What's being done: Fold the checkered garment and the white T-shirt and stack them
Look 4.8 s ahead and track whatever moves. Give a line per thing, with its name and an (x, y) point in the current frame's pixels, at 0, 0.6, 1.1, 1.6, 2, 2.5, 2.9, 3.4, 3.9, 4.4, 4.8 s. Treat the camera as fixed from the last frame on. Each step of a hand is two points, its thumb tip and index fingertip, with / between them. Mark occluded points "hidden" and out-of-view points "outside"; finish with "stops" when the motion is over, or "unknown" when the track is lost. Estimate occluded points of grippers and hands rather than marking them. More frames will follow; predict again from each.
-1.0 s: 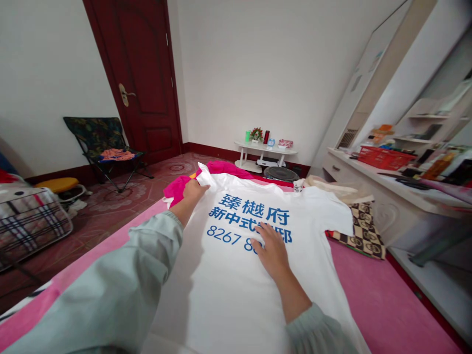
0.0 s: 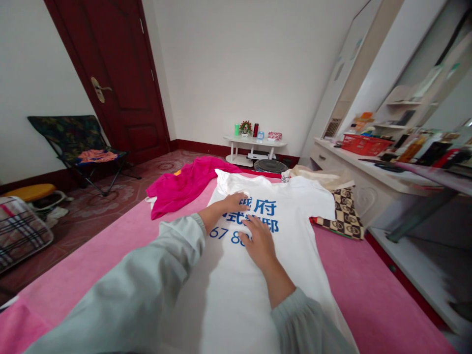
white T-shirt with blue print: (247, 251) (234, 254) (232, 266) (238, 252) (250, 244) (250, 240) (252, 239) (253, 240) (254, 240) (254, 237) (255, 235)
left hand: (247, 207)/(247, 198) (160, 267)/(164, 257) (148, 353)/(170, 325) (225, 345)/(246, 334) (231, 213)/(225, 200) (232, 213)/(227, 202) (231, 213)/(227, 202) (232, 214)/(230, 203) stops
right hand: (242, 232)/(242, 221) (242, 231)/(242, 222) (237, 214)/(231, 209) (237, 211)/(235, 205) (241, 209)/(239, 202) (232, 196)/(231, 193) (240, 186)/(243, 180) (248, 188)/(255, 182) (253, 194)/(252, 191) (252, 184)/(251, 181) (255, 183)/(256, 183)

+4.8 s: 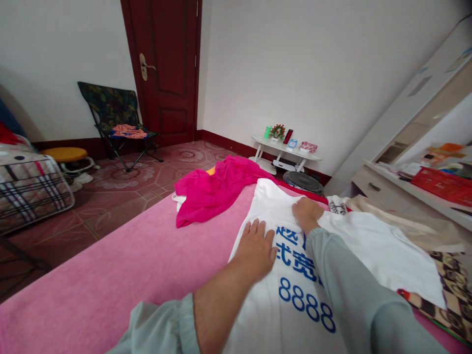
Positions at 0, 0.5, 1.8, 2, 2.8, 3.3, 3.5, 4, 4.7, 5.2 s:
white T-shirt with blue print: (299, 283) (298, 285) (297, 282) (298, 282) (298, 282) (299, 283) (300, 284) (282, 277) (300, 285) (305, 288)
left hand: (277, 248)/(274, 234) (276, 248)/(273, 236) (268, 242)/(267, 244) (264, 242)/(267, 244) (262, 237)/(268, 231) (262, 236)/(262, 228) (262, 235)/(261, 229) (262, 236)/(261, 232) (262, 234)/(259, 229) (261, 235)/(261, 228)
right hand: (299, 206)/(299, 205) (265, 202)/(267, 195) (268, 186)/(268, 185) (278, 180)/(281, 182) (289, 196)/(285, 190) (301, 206)/(300, 205) (294, 200)/(291, 195) (260, 192)/(261, 190) (278, 201)/(284, 196) (291, 221)/(299, 209)

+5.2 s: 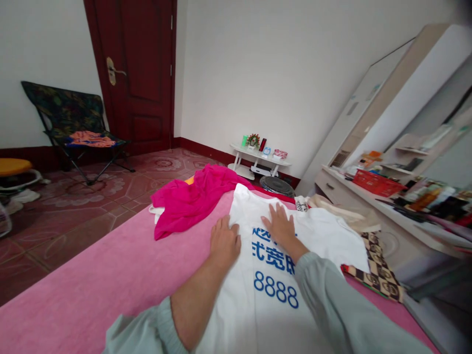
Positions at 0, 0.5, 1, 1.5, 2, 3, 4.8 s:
white T-shirt with blue print: (274, 275) (283, 298) (283, 298) (283, 298) (283, 298) hidden (275, 284)
left hand: (238, 236)/(238, 229) (253, 253)/(248, 232) (251, 343)/(246, 284) (265, 279)/(252, 244) (264, 260)/(255, 237) unknown
right hand: (264, 220)/(271, 209) (270, 247)/(279, 235) (275, 260)/(281, 244) (276, 258)/(281, 243) (276, 258)/(281, 244) (277, 259)/(281, 245) (344, 234)/(356, 240)

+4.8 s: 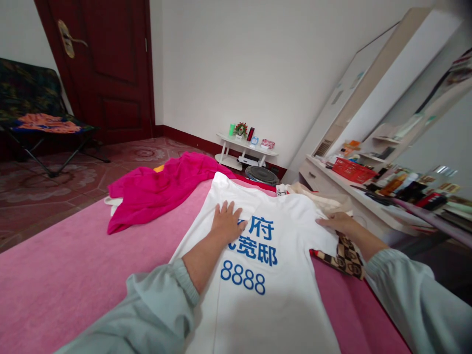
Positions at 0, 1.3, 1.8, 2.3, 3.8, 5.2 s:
white T-shirt with blue print: (251, 270) (240, 285) (243, 299) (229, 295) (228, 272) hidden
left hand: (247, 221)/(242, 209) (239, 214)/(237, 209) (236, 212)/(238, 210) (237, 190)/(240, 189) (235, 202)/(239, 199) (250, 214)/(237, 200)
right hand: (318, 219)/(328, 224) outside/(315, 343) unknown

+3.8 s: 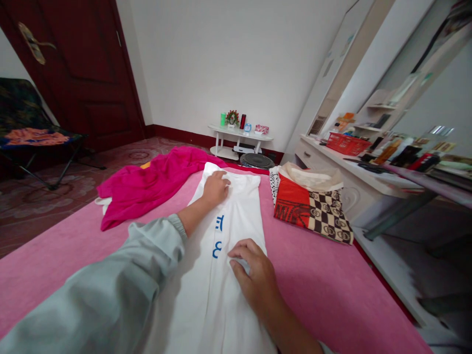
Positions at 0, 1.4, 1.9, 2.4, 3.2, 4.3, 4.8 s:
white T-shirt with blue print: (220, 251) hidden (234, 247) (233, 247) (224, 258) (208, 300) (208, 298)
left hand: (226, 188)/(230, 185) (241, 198)/(228, 186) (232, 192)/(225, 187) (232, 192)/(224, 185) (223, 208)/(217, 190) outside outside

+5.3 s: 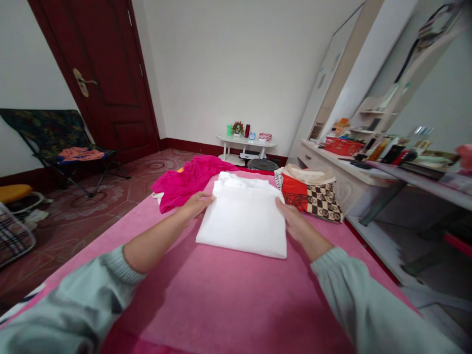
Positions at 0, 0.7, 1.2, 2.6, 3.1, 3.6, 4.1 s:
white T-shirt with blue print: (243, 214) (238, 245) (237, 245) (237, 247) stops
left hand: (221, 201)/(214, 200) (199, 262)/(201, 256) (220, 214)/(220, 213) (221, 210)/(221, 210) (214, 204)/(216, 202) (248, 221)/(254, 215) (256, 225)/(255, 219)
right hand: (271, 203)/(267, 206) (285, 268)/(280, 270) (258, 224)/(254, 225) (255, 209)/(257, 210) (269, 224)/(268, 222) (273, 222)/(274, 222) (259, 219)/(260, 218)

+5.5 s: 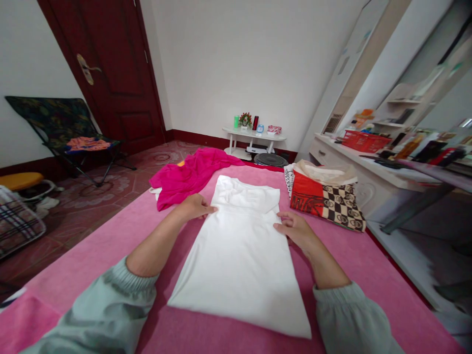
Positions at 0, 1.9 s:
left hand: (218, 210)/(207, 214) (221, 221)/(216, 218)

